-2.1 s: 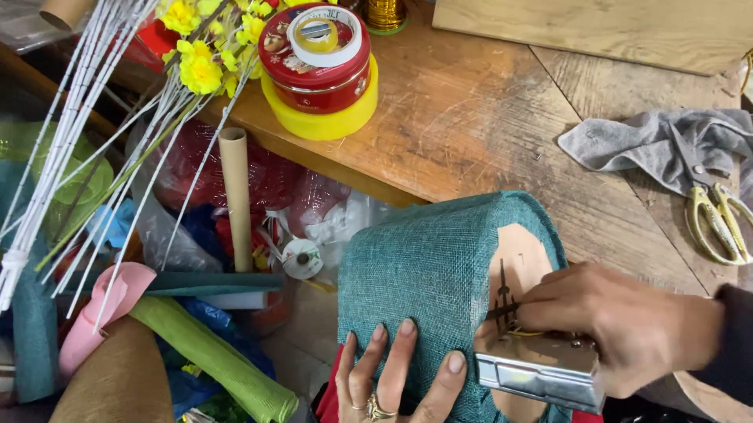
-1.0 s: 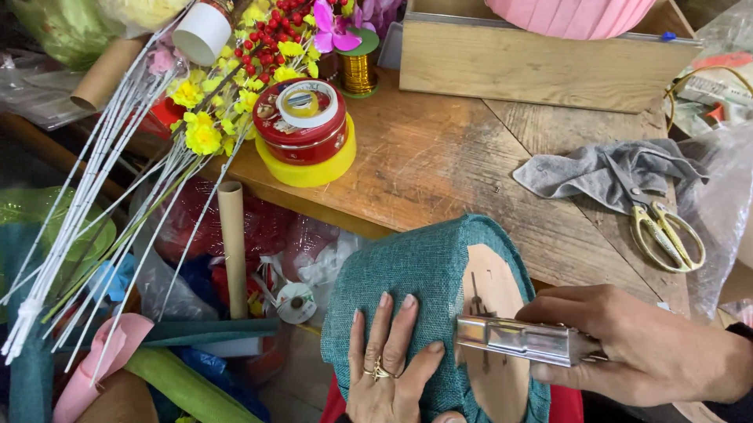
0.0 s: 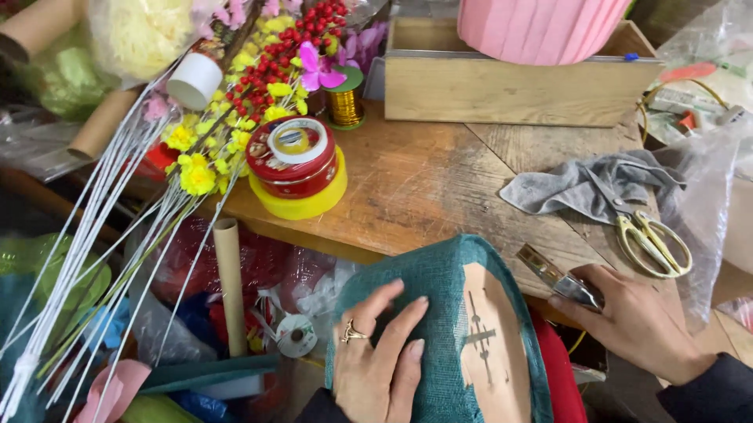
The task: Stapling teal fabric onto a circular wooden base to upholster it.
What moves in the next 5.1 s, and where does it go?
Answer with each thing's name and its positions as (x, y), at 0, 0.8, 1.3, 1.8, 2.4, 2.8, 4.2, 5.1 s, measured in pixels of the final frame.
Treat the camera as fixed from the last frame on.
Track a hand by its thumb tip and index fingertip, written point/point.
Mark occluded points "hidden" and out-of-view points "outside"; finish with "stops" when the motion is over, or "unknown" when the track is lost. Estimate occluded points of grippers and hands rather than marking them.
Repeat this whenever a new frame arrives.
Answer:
teal fabric-covered round wooden base: (438, 329) (482, 333) (456, 346) (473, 364) (514, 405) (522, 417) (487, 401) (480, 411)
silver staple gun: (562, 280) (581, 235) (587, 248) (587, 248) (587, 248) (587, 248) (587, 248) (578, 238)
left hand: (415, 342)/(422, 301) (429, 323)/(423, 263) (434, 331)/(426, 270) outside/(363, 288) outside/(417, 344) outside outside outside
right hand: (557, 301)/(574, 280) (547, 261)/(577, 239) (455, 317)/(453, 246) (553, 373)/(530, 305) (610, 378)/(585, 310) (613, 380)/(592, 314) outside (579, 279)/(568, 239)

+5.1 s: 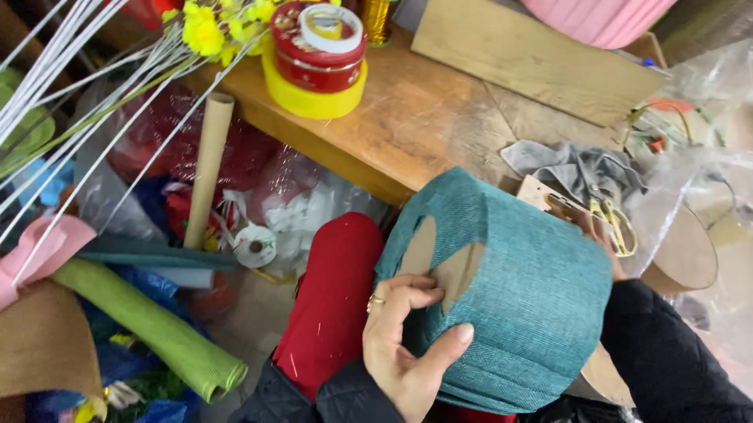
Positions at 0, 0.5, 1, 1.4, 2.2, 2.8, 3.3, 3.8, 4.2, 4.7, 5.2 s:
teal fabric-covered round wooden base: (497, 288) (484, 299) (488, 312) (487, 315) (491, 314) (526, 299) (568, 264) (552, 273) (568, 272) (560, 277) (549, 279)
silver staple gun: (562, 207) (612, 227) (564, 413) (550, 397) (522, 381) (605, 226) (584, 238) stops
left hand: (468, 332)/(440, 305) (468, 335)/(445, 281) (473, 337)/(457, 285) (469, 337)/(458, 287) (461, 339)/(456, 289) (432, 314)/(436, 270) (508, 239)/(503, 171) (527, 257)/(526, 222) (556, 281)/(550, 249) (547, 250)/(523, 246) (524, 242)/(521, 214)
right hand: (550, 242)/(552, 208) (588, 218)/(588, 216) outside/(573, 396) outside/(551, 381) (519, 419)/(558, 404) (585, 248)/(608, 216) (651, 269)/(643, 210) (573, 291)/(577, 243) (602, 312)/(603, 277) (615, 303)/(614, 266) (620, 297)/(624, 264)

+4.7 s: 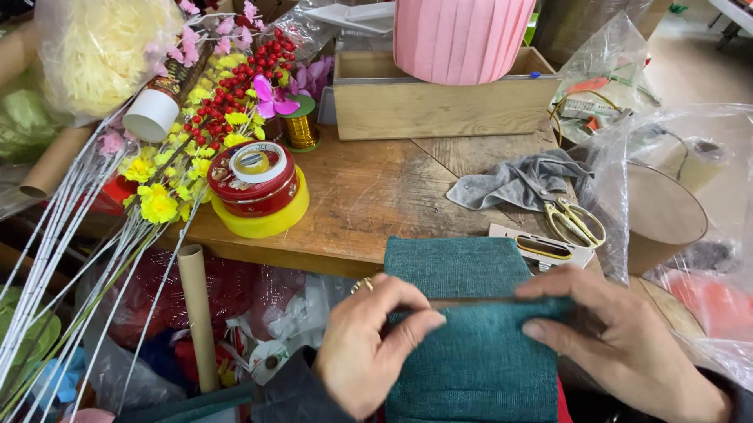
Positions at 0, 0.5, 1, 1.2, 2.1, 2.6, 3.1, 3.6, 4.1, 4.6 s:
teal fabric-covered round wooden base: (468, 331) (474, 329) (482, 326) (483, 323) (475, 319) (475, 289) (469, 284) (462, 289) (464, 278) (467, 272)
left hand: (439, 317)/(425, 318) (434, 307)/(427, 281) (448, 328)/(447, 288) (448, 329)/(441, 282) (422, 296)/(406, 287) (428, 307)/(403, 284) (417, 303)/(403, 281) (469, 317)/(481, 296) (480, 302)/(491, 286) (481, 296)/(493, 277)
right hand: (530, 335)/(518, 299) (547, 319)/(541, 285) (551, 313)/(545, 290) (549, 312)/(544, 288) (525, 325)/(515, 288) (476, 339)/(450, 313) (447, 315)/(425, 292) (528, 349)/(498, 294) (534, 276)/(533, 259) (504, 292)/(525, 242)

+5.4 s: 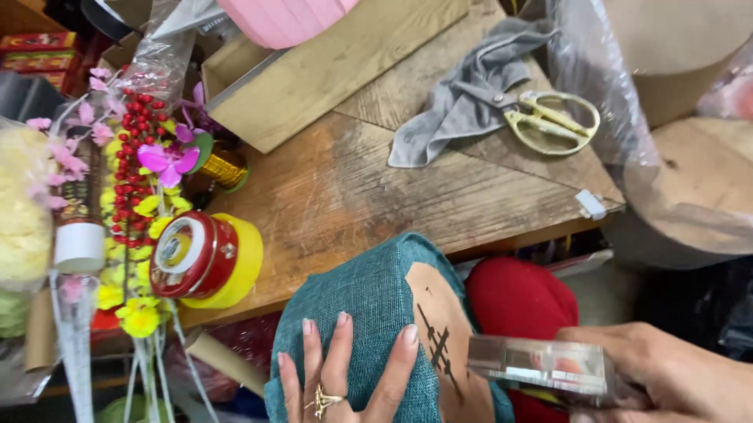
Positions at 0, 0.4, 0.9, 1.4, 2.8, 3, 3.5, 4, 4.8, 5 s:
teal fabric-covered round wooden base: (382, 335) (386, 317) (385, 314) (378, 318) (319, 381) (315, 381) (310, 390) (298, 411) (308, 409) (321, 402)
silver staple gun: (544, 367) (518, 367) (523, 350) (538, 346) (600, 295) (603, 289) (639, 287) (665, 290) (430, 346) (420, 338)
left hand: (393, 357)/(407, 333) (401, 352)/(409, 328) (402, 344)/(410, 332) (409, 343)/(423, 312) outside/(353, 337) outside/(350, 339) outside/(333, 334) (289, 403)/(257, 345) (274, 397)/(282, 327) (293, 384)/(288, 331)
right hand: (566, 415)/(533, 378) (552, 384)/(512, 367) (558, 364)/(519, 378) (576, 386)/(564, 351) (621, 347)/(607, 308) (622, 343)/(617, 309) (660, 366)/(711, 333) (681, 366)/(652, 298) (425, 414)/(438, 370) (423, 409)/(411, 339)

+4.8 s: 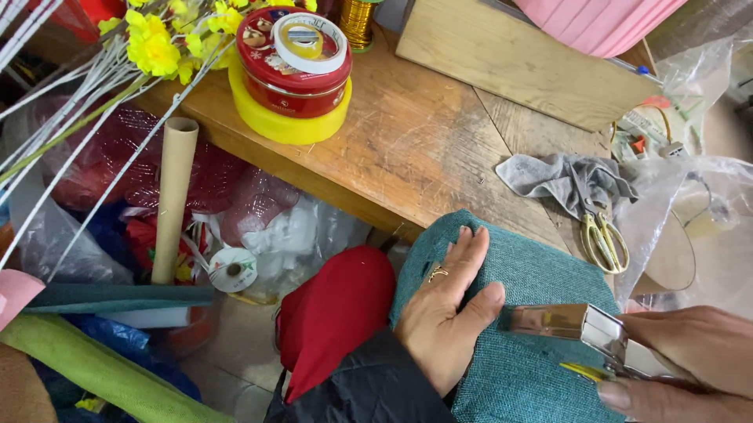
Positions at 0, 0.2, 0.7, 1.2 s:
silver staple gun: (582, 338) (580, 328) (611, 298) (581, 329)
left hand: (498, 290)/(482, 233) (484, 288)/(484, 240) (513, 351)/(474, 248) (508, 350)/(468, 251)
right hand: (597, 385)/(589, 359) (605, 381)/(582, 324) (638, 353)/(614, 315) (593, 372)/(566, 317)

